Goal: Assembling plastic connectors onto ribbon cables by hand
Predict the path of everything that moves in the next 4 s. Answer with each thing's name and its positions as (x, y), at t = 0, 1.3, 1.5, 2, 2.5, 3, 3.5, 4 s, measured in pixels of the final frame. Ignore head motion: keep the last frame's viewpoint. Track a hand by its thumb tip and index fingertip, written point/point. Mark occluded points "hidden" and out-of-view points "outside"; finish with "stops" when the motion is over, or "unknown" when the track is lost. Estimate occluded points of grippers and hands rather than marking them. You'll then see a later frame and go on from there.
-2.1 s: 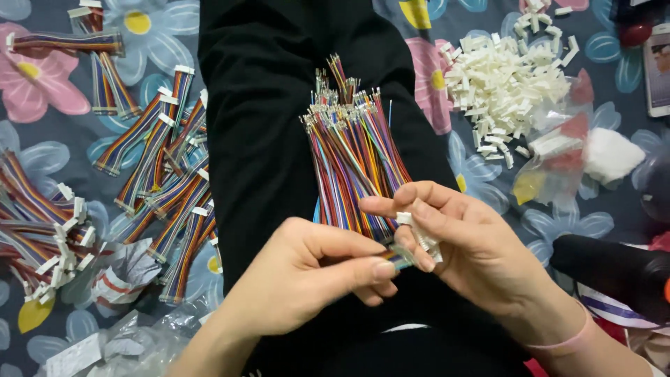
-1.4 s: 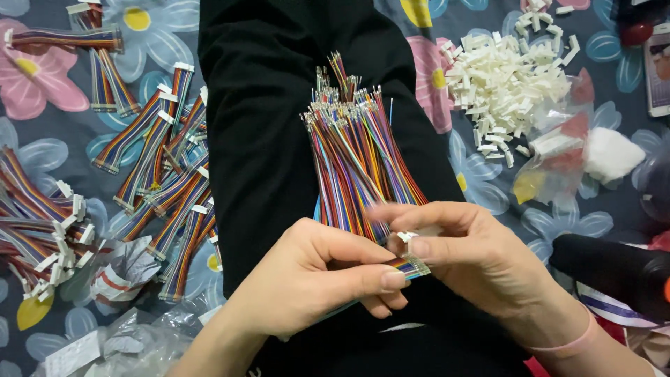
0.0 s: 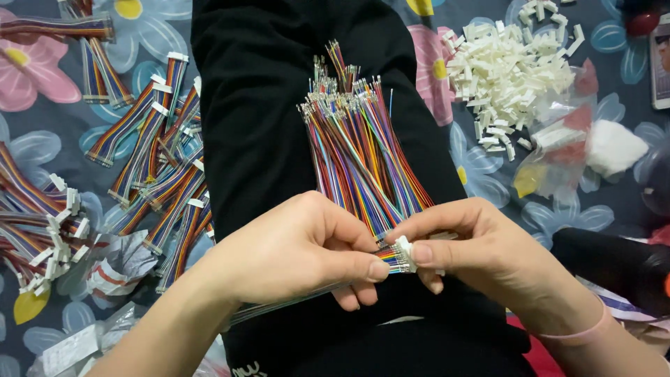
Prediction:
rainbow ribbon cable: (314, 290) (307, 307) (308, 303) (310, 304) (375, 258) (371, 249) (366, 244) (368, 239)
white plastic connector: (405, 253) (404, 258) (398, 251) (395, 251) (395, 250) (402, 241) (397, 234) (403, 234)
left hand: (389, 273)/(382, 288) (390, 276)/(383, 293) (388, 272)/(378, 288) (389, 267)/(375, 287) (380, 260)/(356, 295) (378, 259)/(348, 274) (373, 250)/(338, 267) (381, 250)/(361, 254)
right hand: (412, 253)/(391, 242) (405, 256)/(394, 249) (403, 254)/(392, 239) (398, 254)/(388, 248) (396, 257)/(393, 253) (403, 247)/(400, 239) (398, 237)/(395, 230) (406, 233)/(402, 229)

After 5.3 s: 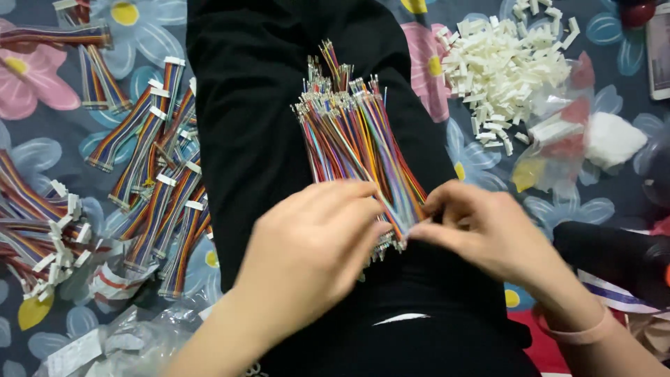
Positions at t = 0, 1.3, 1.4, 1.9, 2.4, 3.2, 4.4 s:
rainbow ribbon cable: (385, 173) (383, 126) (369, 128) (354, 151) (351, 184) (363, 277) (355, 271)
left hand: (388, 228)/(380, 212) (420, 226)/(422, 265) (414, 221)/(438, 208) (386, 162)/(407, 164) (323, 135)/(350, 126) (408, 231)/(409, 251) (394, 223)/(403, 234)
right hand: (412, 235)/(425, 220) (413, 227)/(423, 269) (411, 226)/(423, 270) (415, 242)/(394, 244) (403, 264)/(381, 267) (420, 189)/(385, 202) (414, 185)/(400, 209)

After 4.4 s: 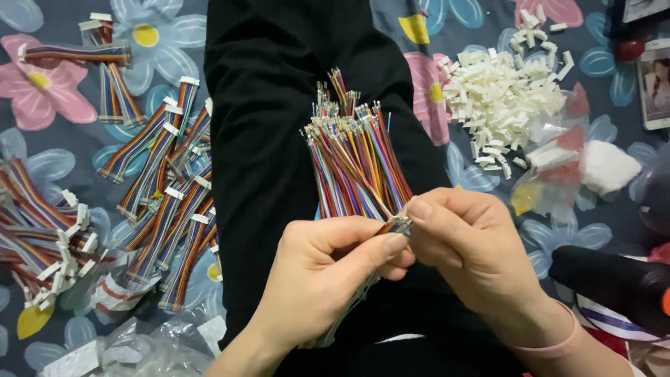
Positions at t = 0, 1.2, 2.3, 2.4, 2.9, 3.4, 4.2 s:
rainbow ribbon cable: (361, 288) (369, 275) (395, 287) (326, 312) (315, 303) stops
white plastic connector: hidden hidden (387, 263) (395, 257) (400, 258) (397, 258) (391, 257)
left hand: (401, 242)/(408, 253) (393, 239)/(405, 254) (395, 300)/(411, 298) (384, 294)/(386, 308) (385, 283)/(381, 298) (384, 279)/(378, 297) (379, 276)/(370, 295)
right hand: (420, 206)/(405, 228) (408, 208)/(439, 256) (397, 273)/(385, 268) (402, 264)/(390, 261) (409, 256)/(393, 251) (406, 257)/(391, 253) (398, 260)/(387, 250)

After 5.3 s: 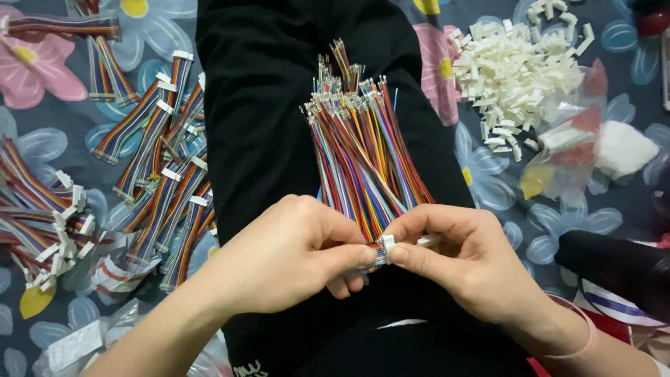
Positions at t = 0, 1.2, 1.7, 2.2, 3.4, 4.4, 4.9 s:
rainbow ribbon cable: (372, 257) (319, 294) (374, 264) (366, 246) (363, 228) (297, 228) (234, 222)
white plastic connector: (388, 247) (399, 250) (394, 252) (389, 234) (392, 217) (387, 214) hidden
left hand: (375, 256)/(366, 284) (368, 249)/(342, 281) (372, 244)/(326, 277) (369, 249)/(357, 266) (377, 234)/(352, 245) (370, 230)/(362, 229) (275, 205)/(268, 183)
right hand: (389, 252)/(389, 250) (404, 253)/(396, 245) (398, 253)/(392, 248) (394, 237)/(382, 238) (400, 223)/(388, 214) (400, 216)/(385, 217) (436, 217)/(443, 213)

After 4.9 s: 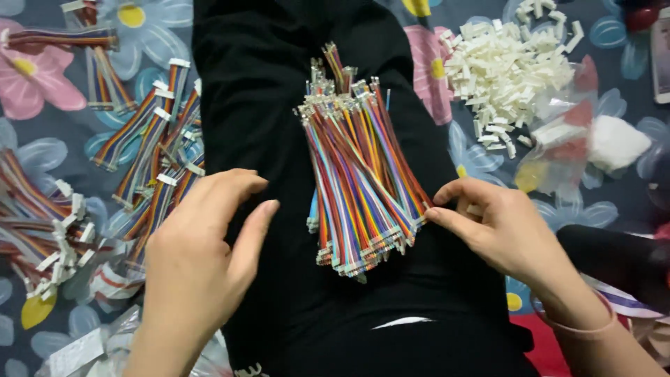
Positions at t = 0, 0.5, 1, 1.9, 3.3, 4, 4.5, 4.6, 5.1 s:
rainbow ribbon cable: (229, 223) (181, 220) stops
rainbow ribbon cable with loose wires: (403, 162) (421, 160) (421, 146) (405, 99) stops
rainbow ribbon cable: hidden hidden hidden (399, 171) (359, 142) (377, 279) (370, 282) (371, 282) (363, 287)
left hand: (269, 206)/(262, 184) (396, 215)/(402, 213) (408, 198)/(413, 212) (401, 225)/(393, 251) (393, 181)/(405, 168) (416, 244)/(430, 245) (413, 241)/(418, 255) stops
right hand: (430, 215)/(437, 210) (453, 214)/(460, 211) (441, 204)/(414, 227) (425, 220)/(429, 204) (398, 236)/(403, 251) (427, 193)/(463, 246) (411, 200)/(398, 222) (407, 196)/(406, 228) (397, 209)/(383, 220)

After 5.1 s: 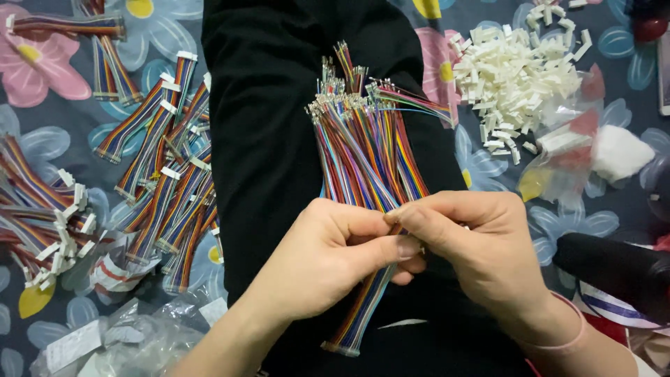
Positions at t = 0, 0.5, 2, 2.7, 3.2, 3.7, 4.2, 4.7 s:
rainbow ribbon cable: (368, 290) (329, 232) (315, 282) (315, 281) (313, 288) (375, 255) (371, 245) (372, 243)
white plastic connector: hidden (415, 198) (401, 237) (400, 253) (397, 251) (393, 249) (386, 237) (384, 237)
white plastic connector: hidden (429, 222) hidden hidden (441, 273) (437, 263) (434, 253) (431, 244)
left hand: (419, 247)/(423, 264) (333, 185)/(358, 189) (388, 255)/(380, 275) (386, 267)/(369, 292) (386, 268)/(371, 290) (388, 270)/(368, 290) (381, 257)/(364, 282) (384, 256)/(368, 279)
right hand: (404, 212)/(390, 223) (419, 207)/(390, 165) (405, 236)/(386, 215) (407, 257)/(390, 247) (403, 250)/(389, 242) (398, 248)/(388, 239) (390, 242)/(386, 235) (385, 244)/(382, 240)

